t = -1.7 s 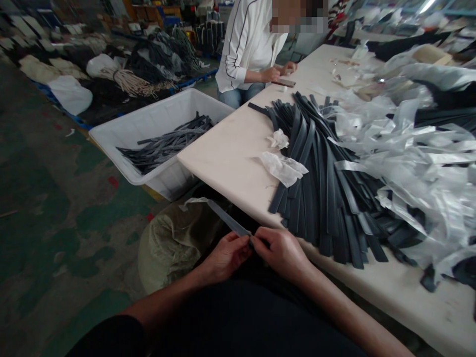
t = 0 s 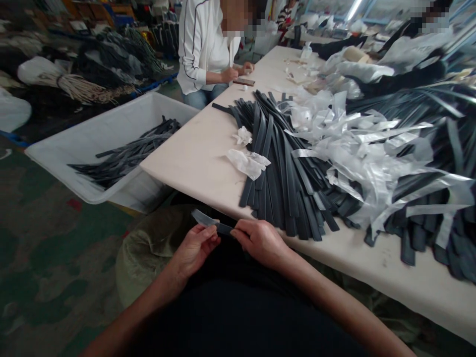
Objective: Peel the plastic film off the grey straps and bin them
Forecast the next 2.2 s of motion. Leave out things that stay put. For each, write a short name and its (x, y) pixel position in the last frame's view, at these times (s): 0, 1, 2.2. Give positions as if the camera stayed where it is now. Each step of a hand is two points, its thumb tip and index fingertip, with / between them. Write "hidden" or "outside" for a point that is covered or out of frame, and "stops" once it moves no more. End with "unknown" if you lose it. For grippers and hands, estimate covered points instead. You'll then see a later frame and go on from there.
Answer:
grey strap: (225, 230) (232, 268) (270, 281)
clear plastic film sleeve: (205, 219) (206, 253) (258, 274)
left hand: (218, 228)/(216, 223) (163, 218)/(169, 211) (258, 219)/(256, 226)
right hand: (231, 230)/(235, 240) (259, 270)/(243, 285) (305, 178)/(273, 177)

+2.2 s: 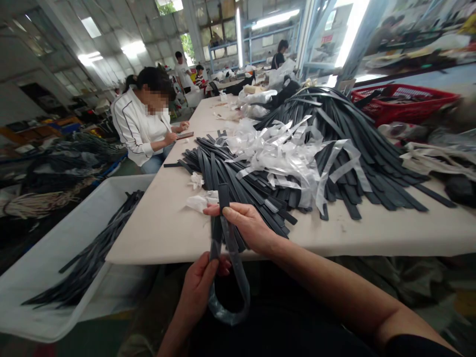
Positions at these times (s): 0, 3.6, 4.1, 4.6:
clear plastic film sleeve: hidden (290, 193) (212, 209) (153, 222)
left hand: (217, 255)/(224, 261) (285, 204)/(278, 212) unknown
right hand: (219, 211)/(205, 217) (301, 188)/(305, 165) (305, 172)/(310, 175) (261, 143)/(259, 127)

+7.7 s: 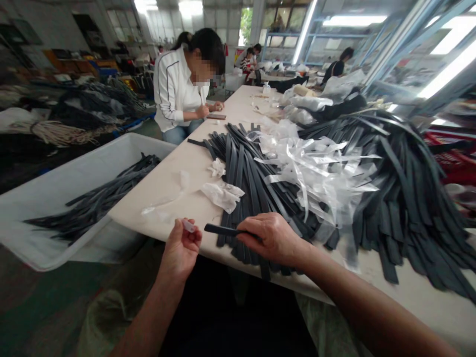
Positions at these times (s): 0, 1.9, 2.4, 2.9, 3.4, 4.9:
clear plastic film sleeve: (165, 205) outside (135, 267) (156, 264) (163, 270) hidden
grey strap: (237, 233) (154, 311) (178, 287) (184, 281) (193, 285) (130, 331)
left hand: (179, 218)/(183, 224) (22, 282)/(31, 288) (159, 281)/(167, 277) (174, 279)/(181, 274) (170, 274)/(174, 270) unknown
right hand: (238, 235)/(240, 239) (243, 343)/(237, 347) (188, 291)/(194, 306) (196, 289)/(204, 302) (201, 292)/(210, 305) (231, 335)/(221, 343)

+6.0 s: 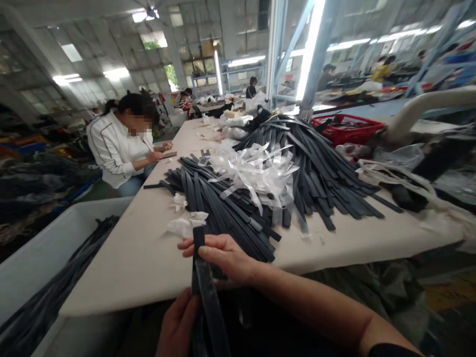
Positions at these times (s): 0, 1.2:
clear plastic film sleeve: (208, 322) outside
grey strap: (211, 307) (139, 353)
left hand: (198, 296)/(202, 289) outside
right hand: (198, 251)/(182, 259) (200, 239)/(204, 237)

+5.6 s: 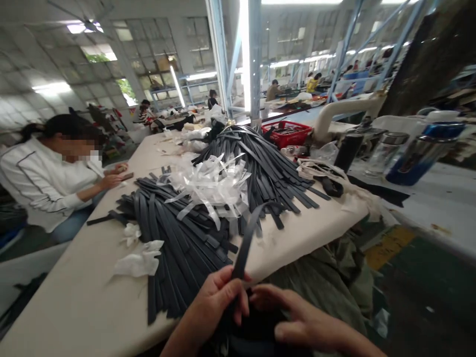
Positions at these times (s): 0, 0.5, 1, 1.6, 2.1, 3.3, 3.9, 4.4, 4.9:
grey strap: (241, 263) (279, 291) (287, 261) (261, 246) (243, 269) (211, 289) (206, 305) (201, 269) (195, 291)
clear plastic film sleeve: hidden hidden hidden (231, 233) (202, 228) hidden hidden (132, 254) (148, 274)
left hand: (245, 281)/(252, 282) (222, 337)/(231, 318) (217, 304)/(220, 319) (240, 253)/(244, 253) (212, 242)/(212, 248) unknown
right hand: (277, 333)/(256, 300) (310, 209)/(300, 211) (246, 213)/(251, 214) (231, 228)/(235, 232) (228, 265)/(232, 282) (209, 305)/(214, 309) (203, 330)/(208, 325) (236, 278)/(234, 292) (207, 302)/(217, 317)

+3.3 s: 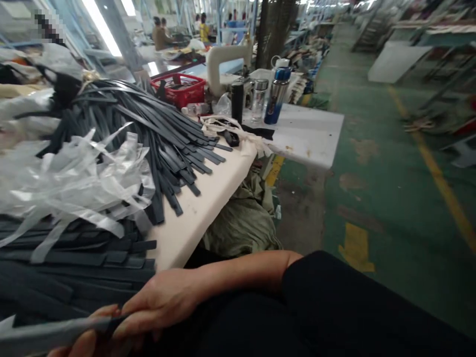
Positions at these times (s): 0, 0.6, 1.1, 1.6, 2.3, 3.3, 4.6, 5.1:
grey strap: (112, 323) (119, 338) (68, 326) (84, 348) outside outside outside outside
right hand: (112, 346)/(125, 340) outside/(132, 353) (135, 291)/(140, 306) (104, 348)/(137, 339) outside unknown

